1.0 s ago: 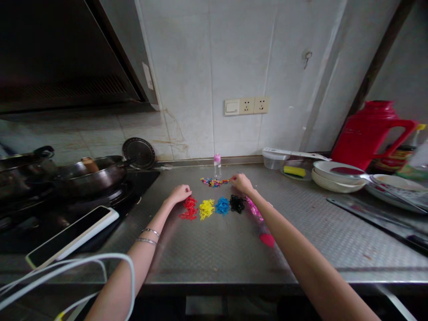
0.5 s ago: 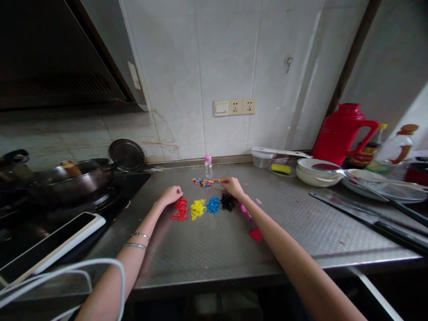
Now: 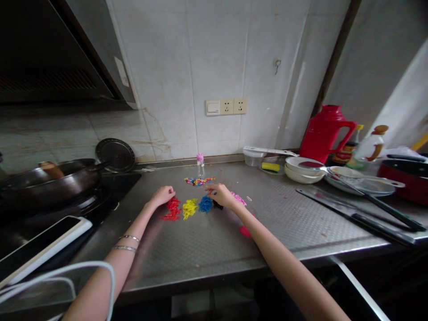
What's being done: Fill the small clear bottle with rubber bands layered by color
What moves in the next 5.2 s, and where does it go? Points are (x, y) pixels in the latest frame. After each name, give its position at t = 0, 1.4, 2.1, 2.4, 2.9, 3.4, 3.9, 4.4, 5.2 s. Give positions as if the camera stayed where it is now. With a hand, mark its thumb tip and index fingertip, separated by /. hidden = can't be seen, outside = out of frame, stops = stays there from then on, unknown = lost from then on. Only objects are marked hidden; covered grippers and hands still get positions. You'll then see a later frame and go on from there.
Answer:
small bunch of red rubber bands: (209, 190) (218, 188) (217, 190) (217, 189) (219, 188) (220, 183) (211, 180) (211, 179) (207, 178)
yellow rubber band: hidden hidden (196, 186) (188, 195) (187, 199) hidden hidden hidden hidden
left hand: (175, 193)/(173, 196) (207, 187)/(208, 188) (197, 188)/(198, 191) (189, 195)/(190, 196) (187, 197)/(188, 198) (178, 192)/(180, 193) stops
right hand: (210, 195)/(205, 190) (219, 197)/(213, 198) (219, 193)/(214, 192) (221, 191)/(214, 191) (222, 189)/(216, 190) (220, 184)/(216, 184) (215, 183)/(212, 183) (212, 181)/(212, 182) (209, 181)/(205, 179)

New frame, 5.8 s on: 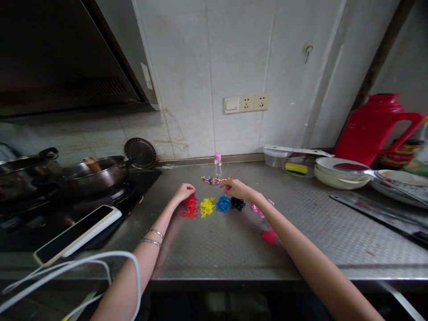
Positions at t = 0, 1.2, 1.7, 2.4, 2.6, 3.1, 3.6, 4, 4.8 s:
small bunch of red rubber bands: (227, 187) (235, 183) (235, 184) (235, 185) (235, 185) (237, 185) (241, 179) (233, 176) (231, 178)
left hand: (194, 191)/(196, 191) (205, 181)/(208, 175) (203, 180)/(206, 180) (199, 177)/(202, 175) (200, 180)/(202, 178) (206, 195)/(209, 192) (203, 186)/(205, 187) (198, 182)/(202, 181) (195, 182)/(198, 180)
right hand: (229, 191)/(220, 188) (237, 185)/(232, 185) (237, 186)/(232, 186) (236, 187)/(232, 188) (236, 187)/(233, 188) (238, 187)/(235, 187) (242, 181)/(238, 180) (234, 177)/(232, 176) (233, 178)/(233, 180)

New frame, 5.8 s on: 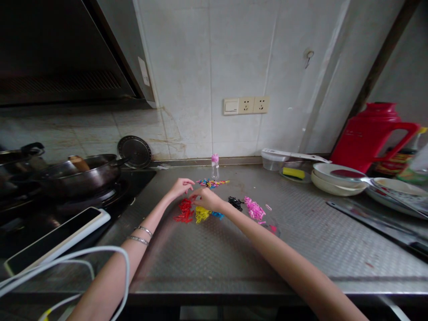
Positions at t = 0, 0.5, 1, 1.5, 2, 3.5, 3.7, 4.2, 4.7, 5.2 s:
small bunch of red rubber bands: (195, 197) (203, 195) (249, 176) (250, 179) (247, 180) (242, 186) (236, 185) (224, 181) stops
left hand: (191, 187)/(195, 185) (191, 187)/(195, 186) (201, 188)/(204, 186) (226, 182)/(225, 183) (227, 181)/(226, 183) (201, 193)/(202, 194) (198, 190)/(199, 191) (196, 190)/(197, 190) unknown
right hand: (195, 203)/(188, 200) (202, 200)/(197, 197) (245, 177)/(242, 176) (248, 179)/(246, 180) (246, 181)/(244, 182) (241, 187)/(239, 187) (235, 186)/(232, 185) (227, 183)/(223, 183) (225, 181)/(222, 180) (225, 181)/(221, 179)

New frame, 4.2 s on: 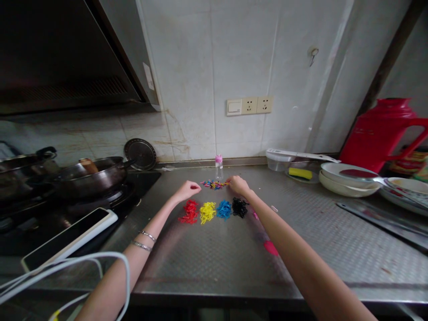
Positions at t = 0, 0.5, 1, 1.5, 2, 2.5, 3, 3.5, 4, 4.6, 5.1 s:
small bunch of red rubber bands: (228, 182) (227, 182) (230, 181) (228, 184) (217, 186) (218, 186) (215, 192) (231, 183) (235, 183) (228, 183) (233, 182)
red rubber band: (195, 188) (195, 189) (196, 190) (198, 189) (207, 187) (197, 184) (186, 199) hidden hidden hidden hidden
right hand: (231, 184)/(227, 184) (229, 182)/(226, 181) (229, 182)/(226, 179) (227, 186)/(225, 182) (215, 189)/(213, 184) (217, 191)/(213, 185) (215, 195)/(209, 193) (233, 185)/(229, 184) (237, 185)/(234, 185) (227, 188)/(225, 182) (233, 185)/(232, 185)

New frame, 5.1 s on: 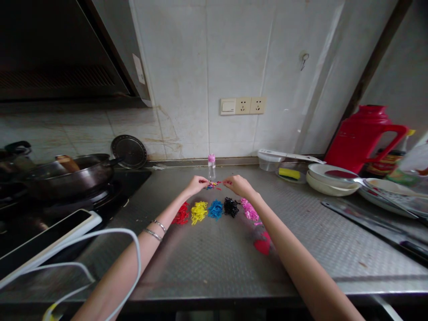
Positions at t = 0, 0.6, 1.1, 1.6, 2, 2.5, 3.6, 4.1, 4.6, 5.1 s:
small bunch of red rubber bands: (225, 182) (251, 193) (222, 183) (220, 183) (220, 182) (219, 178) (224, 178) (220, 177) (193, 192) (212, 184)
left hand: (210, 184)/(211, 184) (203, 189)/(204, 188) (203, 189)/(204, 188) (203, 188)/(204, 187) (202, 188)/(203, 188) (194, 189)/(194, 190) (190, 187)/(190, 190) (190, 186)/(191, 187) (184, 186)/(185, 185) (194, 188)/(194, 188)
right hand: (225, 184)/(224, 185) (256, 196)/(245, 199) (221, 188)/(219, 184) (221, 187)/(217, 185) (221, 186)/(218, 184) (220, 184)/(215, 182) (226, 181)/(220, 179) (223, 181)/(218, 178) (195, 195)/(188, 190) (214, 186)/(206, 187)

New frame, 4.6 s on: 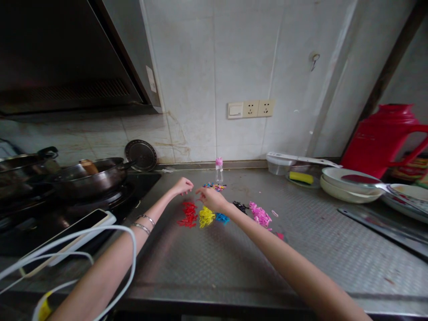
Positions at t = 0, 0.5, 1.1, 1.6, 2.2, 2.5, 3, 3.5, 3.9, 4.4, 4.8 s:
small bunch of red rubber bands: (201, 195) (220, 188) (242, 178) (248, 181) (250, 181) (248, 182) (235, 183) (221, 187) (227, 182) (230, 185) (230, 185)
pink rubber band: hidden hidden hidden (225, 186) (252, 198) hidden hidden hidden hidden hidden hidden
left hand: (192, 188)/(194, 188) (202, 191)/(202, 191) (219, 190)/(220, 189) (226, 190)/(227, 191) (253, 198)/(249, 204) (232, 185)/(231, 190) (201, 189)/(203, 191) (200, 190)/(202, 192) (200, 191)/(202, 193) (200, 191)/(202, 193) (211, 188)/(212, 185)
right hand: (204, 198)/(197, 193) (222, 190)/(214, 190) (242, 180)/(237, 180) (247, 182)/(243, 182) (250, 183)/(245, 182) (248, 184)/(244, 183) (235, 187)/(230, 183) (220, 191)/(220, 189) (225, 186)/(222, 183) stops

